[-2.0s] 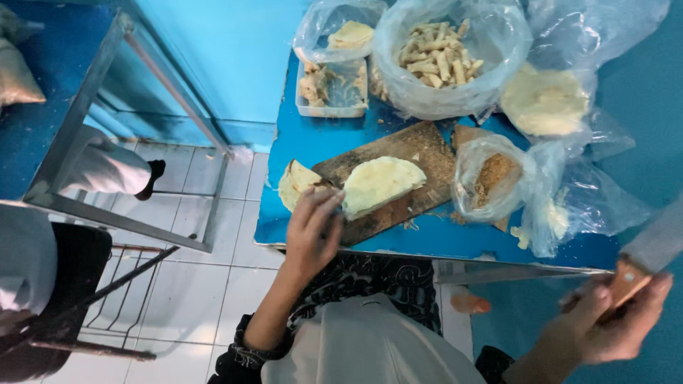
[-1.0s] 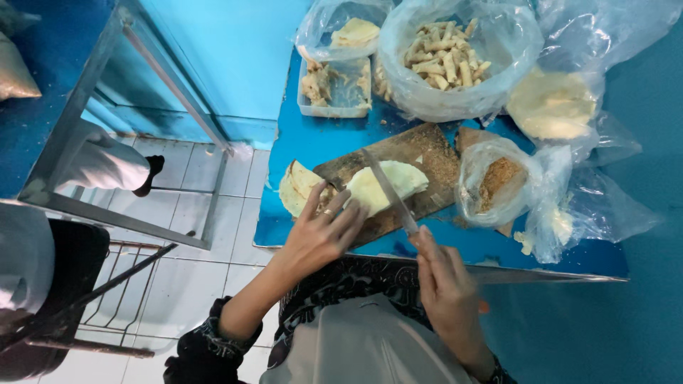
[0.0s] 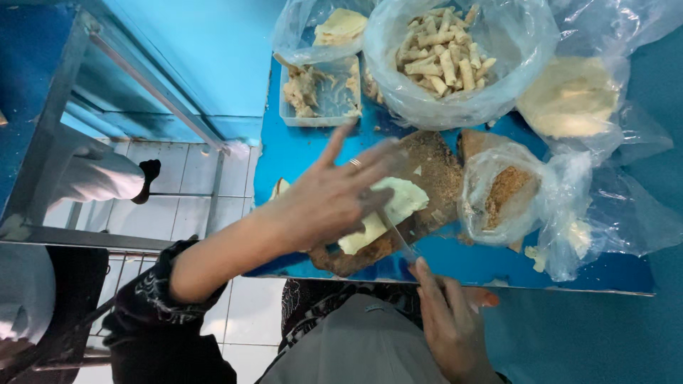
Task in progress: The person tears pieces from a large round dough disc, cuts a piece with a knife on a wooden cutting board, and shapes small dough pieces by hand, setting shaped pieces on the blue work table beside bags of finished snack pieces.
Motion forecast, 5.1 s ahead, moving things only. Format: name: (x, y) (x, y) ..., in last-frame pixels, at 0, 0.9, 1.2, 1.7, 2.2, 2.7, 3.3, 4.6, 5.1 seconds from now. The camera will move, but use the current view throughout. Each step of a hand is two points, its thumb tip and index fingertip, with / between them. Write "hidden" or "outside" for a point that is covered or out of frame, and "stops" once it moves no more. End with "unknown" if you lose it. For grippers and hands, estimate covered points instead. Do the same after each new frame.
wooden-handled knife: (398, 236) (405, 240) (402, 247) (401, 256) (402, 253) (404, 260) (403, 255) (421, 292) outside
left hand: (352, 226)/(386, 193) (354, 230)/(389, 198) (356, 225)/(391, 193) (352, 226)/(387, 201) (352, 224)/(378, 199) (354, 222)/(383, 199) (363, 230)/(387, 203) (361, 233)/(399, 200) (357, 235)/(411, 187)
right hand: (420, 295)/(423, 263) (420, 296)/(420, 264) (411, 302)/(418, 260) (416, 291)/(425, 254) (410, 280)/(418, 243) (400, 265)/(410, 231) (407, 276)/(415, 242) (448, 327)/(449, 287) outside

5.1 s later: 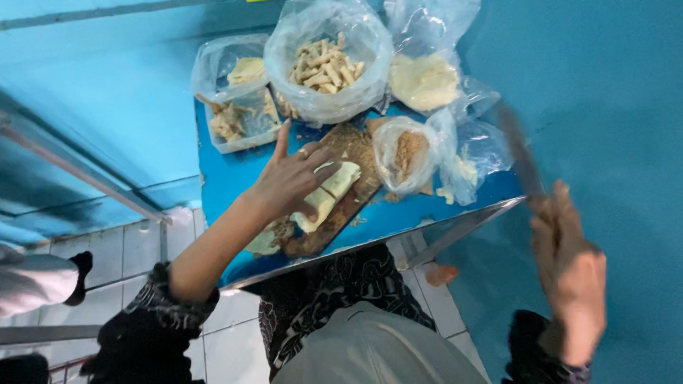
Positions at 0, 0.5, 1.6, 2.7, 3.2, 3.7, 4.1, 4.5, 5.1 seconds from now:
wooden-handled knife: (526, 167) (474, 153) (472, 171) stops
half of folded dough stack: (315, 209) (311, 202) (317, 201) (245, 177) (236, 74) (221, 78) (212, 76) stops
half of folded dough stack: (341, 178) (341, 178) (340, 177) (395, 164) (293, 70) (220, 41) (213, 65) (221, 68) (233, 73)
dough scrap with browned edge: (269, 237) (269, 237) (269, 237) (269, 237) (269, 237) (269, 237) (269, 237) (257, 228) (299, 231)
left hand: (307, 219)/(336, 166) (315, 216)/(291, 197) (316, 219)/(301, 148) (228, 198)/(235, 142) (226, 60)/(226, 34) (206, 51)/(202, 26) (144, 73)/(161, 77) (237, 230)/(231, 205) (283, 235)/(277, 214)
right hand: (537, 224)/(562, 191) (465, 184)/(473, 172) (346, 196)/(331, 167) (394, 181)/(370, 162) (272, 76)/(261, 56) (184, 35)/(176, 19) (161, 40)/(148, 21) (178, 28)/(176, 18) (292, 247)/(274, 188)

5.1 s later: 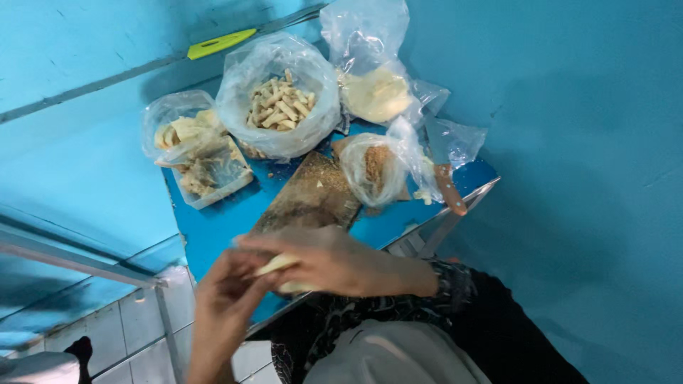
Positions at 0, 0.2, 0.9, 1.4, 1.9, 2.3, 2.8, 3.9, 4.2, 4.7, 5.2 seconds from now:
dough scrap with browned edge: (282, 271) (400, 210) (437, 168) (429, 160) (435, 159) stops
small stack of dough wedges: hidden hidden hidden hidden hidden hidden hidden hidden hidden (124, 137) (85, 138)
left hand: (270, 278)/(259, 258) (319, 263)/(302, 228) (359, 217)/(350, 190) (293, 256)/(295, 228) (209, 287)/(204, 266) (220, 244)/(207, 230) (220, 246)/(211, 237) (216, 245)/(207, 238) (216, 244)/(207, 239) (216, 245)/(207, 238) (212, 237)/(198, 227)
right hand: (275, 290)/(244, 237) (398, 194)/(388, 184) (446, 170)/(441, 151) (443, 150)/(438, 139) (410, 122)/(404, 109) (138, 124)/(144, 125) (150, 118)/(151, 116) (140, 135)/(144, 136) (146, 138)/(141, 138) (134, 120)/(128, 101) (98, 120)/(75, 111)

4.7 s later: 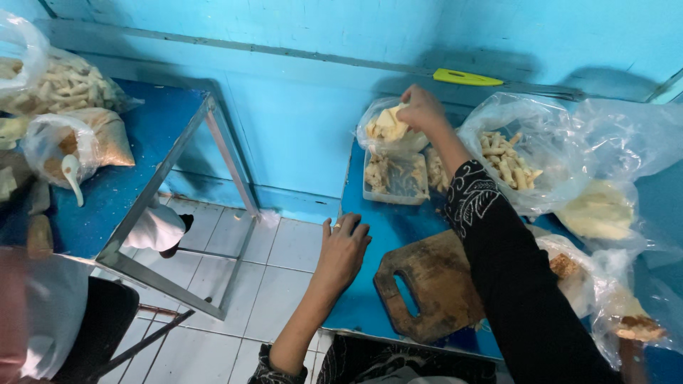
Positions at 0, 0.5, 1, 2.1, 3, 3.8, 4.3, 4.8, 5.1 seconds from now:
wooden cutting board: (441, 285) (441, 285) (438, 267) (443, 243) stops
small stack of dough wedges: (391, 123) (393, 116) (530, 250) (433, 309) (403, 296) (391, 289) stops
thin dough wedge: hidden hidden hidden hidden (457, 300) (451, 291) (438, 262) (433, 253) (432, 249)
left hand: (368, 240)/(366, 229) (372, 233)/(367, 217) (409, 324)/(409, 256) (379, 271)/(383, 234) (386, 289)/(386, 258) (436, 292)/(439, 281) (430, 249)/(437, 236) (427, 241)/(435, 228) (403, 228)/(407, 220)
right hand: (392, 110)/(394, 92) (393, 102)/(375, 85) (550, 247)/(527, 218) (429, 308)/(421, 286) (452, 311)/(445, 274) (467, 282)/(463, 272) (454, 259)/(453, 250) (456, 266)/(449, 253) (410, 287)/(406, 276)

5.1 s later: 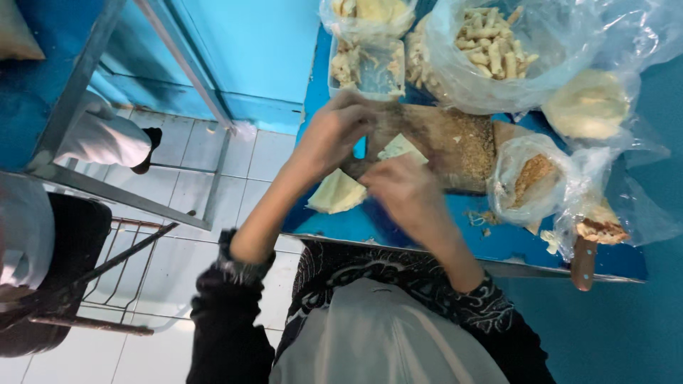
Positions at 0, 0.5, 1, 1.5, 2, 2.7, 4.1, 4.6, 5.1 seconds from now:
thin dough wedge: hidden hidden hidden (357, 194) (380, 197) (397, 157) stops
left hand: (368, 128)/(372, 119) (328, 211)/(322, 195) (335, 213)/(330, 198) (353, 210)/(339, 197) (361, 212)/(362, 212) (333, 201)/(327, 194) (379, 178)/(379, 169) (391, 179)/(386, 162) (398, 184)/(384, 171)
right hand: (371, 192)/(367, 180) (348, 201)/(349, 194) (342, 188)/(347, 185) (360, 183)/(357, 187) (408, 184)/(392, 189) (403, 174)/(402, 167) (414, 178)/(408, 168) (399, 97)/(379, 85) (396, 89)/(393, 90)

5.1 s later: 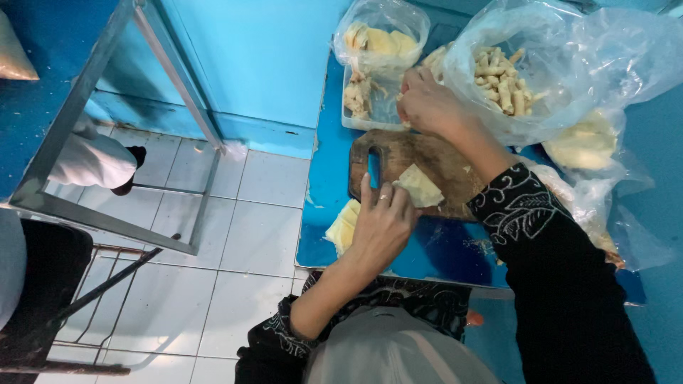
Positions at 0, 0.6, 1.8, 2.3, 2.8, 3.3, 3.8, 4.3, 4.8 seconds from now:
pinch of shredded filling: (495, 246) (495, 246) (495, 246) (495, 246) (495, 246) (476, 241) (409, 189) (423, 194) hidden
left hand: (415, 214)/(401, 201) (418, 219)/(405, 195) (422, 219)/(414, 191) (422, 222)/(412, 198) (400, 220)/(393, 202) (395, 207)/(385, 195) (396, 199)/(387, 193) (404, 196)/(397, 200) (414, 197)/(414, 187)
right hand: (408, 120)/(405, 121) (432, 190)/(418, 173) (514, 250)/(495, 226) (539, 254)/(533, 232) (491, 260)/(509, 226) (480, 242)/(487, 230) (422, 208)/(415, 185) (448, 197)/(457, 164) (439, 199)/(453, 171)

